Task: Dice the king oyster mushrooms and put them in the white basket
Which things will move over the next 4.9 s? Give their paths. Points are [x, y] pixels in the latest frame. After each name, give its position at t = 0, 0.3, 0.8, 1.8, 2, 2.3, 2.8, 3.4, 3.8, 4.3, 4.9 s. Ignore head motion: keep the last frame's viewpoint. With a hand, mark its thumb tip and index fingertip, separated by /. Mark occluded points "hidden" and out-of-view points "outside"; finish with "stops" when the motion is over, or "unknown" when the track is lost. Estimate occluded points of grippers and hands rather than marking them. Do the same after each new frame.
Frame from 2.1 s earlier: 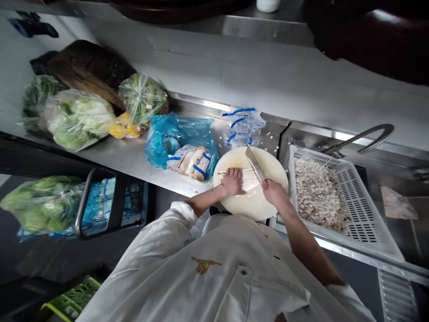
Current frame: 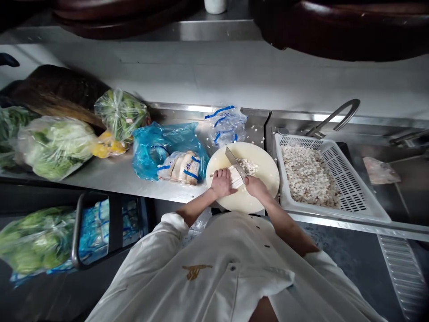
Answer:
steel cleaver: [236, 165] [234, 165] [232, 167] [239, 166] [236, 167] [235, 169] [231, 170] [227, 172] [223, 172] [229, 165] [264, 171]
bunch of cut king oyster mushroom: [237, 174] [235, 173] [236, 173] [245, 169] [244, 169] [242, 169] [241, 170] [241, 170] [240, 171] [248, 167] [247, 168]
left hand: [237, 189]/[229, 169] [235, 191]/[228, 170] [233, 191]/[227, 171] [236, 179]/[237, 173] [234, 179]/[235, 173] [232, 181]/[234, 174] [229, 182]/[231, 177] [225, 182]/[228, 178] [222, 182]/[226, 179] [231, 183]/[231, 179] [262, 167]/[259, 158]
right hand: [247, 179]/[248, 182] [245, 180]/[246, 183] [242, 183]/[243, 186] [250, 181]/[251, 185] [248, 183]/[250, 186] [246, 184]/[248, 186] [243, 186]/[246, 189] [238, 187]/[240, 189] [236, 187]/[238, 190] [238, 183]/[236, 188] [270, 189]/[269, 189]

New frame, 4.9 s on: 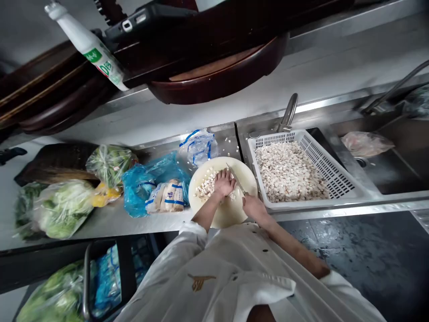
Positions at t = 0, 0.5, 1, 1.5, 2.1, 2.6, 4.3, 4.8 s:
steel cleaver: [237, 182] [243, 189] [241, 195] [309, 166] [242, 174] [228, 189] [252, 188] [222, 187]
bunch of cut king oyster mushroom: [215, 185] [221, 185] [231, 182] [225, 190] [212, 193] [205, 197] [204, 189] [205, 193]
left hand: [235, 179]/[231, 170] [238, 184]/[236, 176] [238, 176]/[236, 172] [296, 159]/[293, 151] [212, 165]/[206, 160] [212, 189]/[212, 179] [221, 204]/[209, 187] [221, 201]/[217, 179]
right hand: [245, 198]/[247, 198] [249, 207]/[249, 210] [241, 207]/[243, 210] [313, 190]/[314, 194] [246, 187]/[248, 189] [240, 202]/[242, 202] [257, 207]/[261, 212] [231, 205]/[233, 207]

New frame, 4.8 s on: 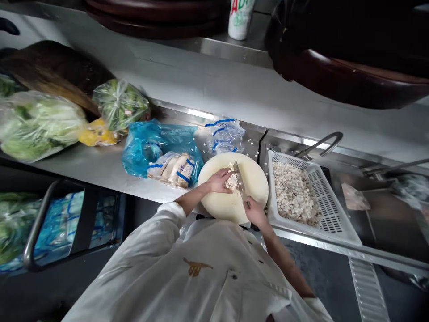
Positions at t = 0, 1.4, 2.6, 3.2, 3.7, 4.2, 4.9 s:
steel cleaver: [240, 182] [340, 200] [252, 197] [324, 182] [249, 189] [246, 188] [239, 184]
bunch of cut king oyster mushroom: [233, 182] [375, 200] hidden hidden hidden hidden hidden
king oyster mushroom: hidden hidden hidden hidden [176, 176] [236, 179] [232, 186]
left hand: [232, 194]/[235, 173] [335, 192]/[332, 185] [258, 177]/[256, 170] [223, 163]/[225, 164] [179, 163]/[172, 161] [238, 196]/[237, 181] [231, 189]/[231, 181]
right hand: [243, 202]/[244, 205] [329, 219]/[329, 221] [252, 211]/[257, 217] [279, 216]/[282, 222] [254, 206]/[255, 210] [252, 205]/[251, 207] [250, 203]/[251, 207]

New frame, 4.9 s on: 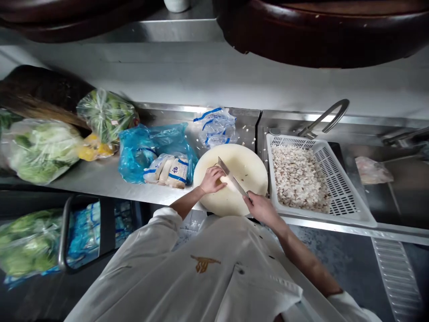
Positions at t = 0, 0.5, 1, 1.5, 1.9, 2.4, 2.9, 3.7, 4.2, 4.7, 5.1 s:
steel cleaver: [233, 178] [227, 174] [228, 177] [227, 176] [226, 177] [223, 174] [254, 179] [252, 180] [240, 183] [231, 174] [229, 175]
left hand: [227, 184]/[226, 176] [225, 184]/[226, 176] [224, 183]/[224, 176] [222, 184]/[224, 177] [221, 183]/[223, 177] [220, 181]/[221, 177] [219, 179]/[227, 173] [227, 175]/[231, 175] [227, 183]/[229, 177] stops
right hand: [245, 197]/[248, 201] [236, 191]/[238, 192] [240, 193]/[241, 195] [235, 192]/[237, 191] [237, 193]/[238, 194] [231, 190]/[231, 192] [258, 197]/[257, 196] [258, 198]/[257, 199] [249, 202]/[251, 205] [239, 191]/[241, 193] [237, 190]/[239, 192]

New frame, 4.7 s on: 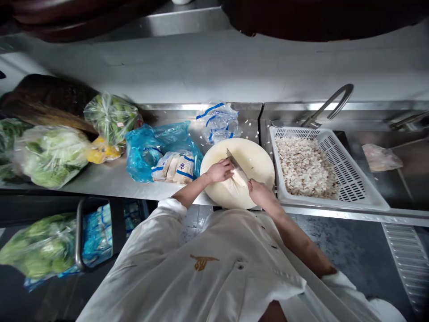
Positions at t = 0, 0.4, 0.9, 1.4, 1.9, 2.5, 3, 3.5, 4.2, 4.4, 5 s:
steel cleaver: [238, 166] [235, 167] [232, 165] [235, 165] [227, 170] [226, 173] [223, 175] [229, 179] [237, 170] [258, 164] [267, 160]
king oyster mushroom: [236, 179] [234, 180] [233, 179] [234, 178] [234, 175] [233, 175] [233, 172] [233, 173] [226, 175] [230, 173] [236, 163]
left hand: [233, 174]/[234, 170] [232, 175]/[234, 171] [231, 176]/[233, 173] [228, 178]/[230, 174] [224, 183]/[225, 176] [222, 183]/[224, 178] [220, 182]/[222, 179] [220, 180]/[221, 178] [225, 166]/[230, 168] [215, 171]/[215, 171] [237, 173]/[233, 157]
right hand: [247, 182]/[248, 184] [244, 181]/[246, 184] [243, 180]/[245, 183] [245, 183]/[246, 186] [240, 188]/[241, 192] [237, 189]/[239, 192] [235, 191]/[238, 195] [240, 194]/[243, 198] [247, 181]/[251, 189] [263, 182]/[263, 187] [273, 181]/[271, 183]

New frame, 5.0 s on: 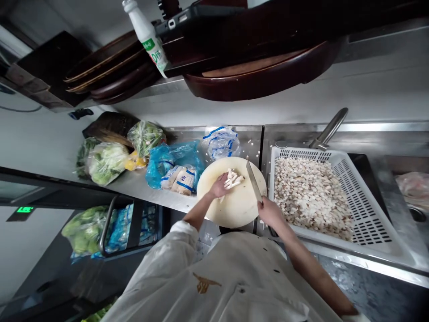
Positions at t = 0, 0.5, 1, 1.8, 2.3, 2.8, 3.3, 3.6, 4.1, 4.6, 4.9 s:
steel cleaver: [254, 182] [245, 182] [242, 181] [231, 179] [229, 178] [225, 182] [223, 181] [222, 181] [217, 183] [215, 185] [213, 186]
king oyster mushroom: [229, 182] [225, 185] [222, 188] [227, 188] [226, 188] [222, 191] [221, 189] [222, 188] stops
left hand: [230, 191]/[227, 175] [228, 185]/[228, 177] [225, 173]/[225, 171] [231, 197]/[224, 177] [225, 193]/[224, 180] [220, 190]/[223, 187] [216, 190]/[220, 188] [216, 194]/[219, 189] [216, 203]/[218, 192] [214, 202]/[216, 194] [212, 202]/[215, 196]
right hand: [258, 204]/[258, 206] [252, 200]/[252, 203] [247, 199]/[250, 201] [240, 193]/[244, 196] [237, 194]/[240, 196] [233, 195]/[238, 198] [229, 196]/[234, 198] [227, 196]/[232, 199] [225, 198]/[230, 200] [221, 199]/[227, 201] [219, 200]/[224, 202]

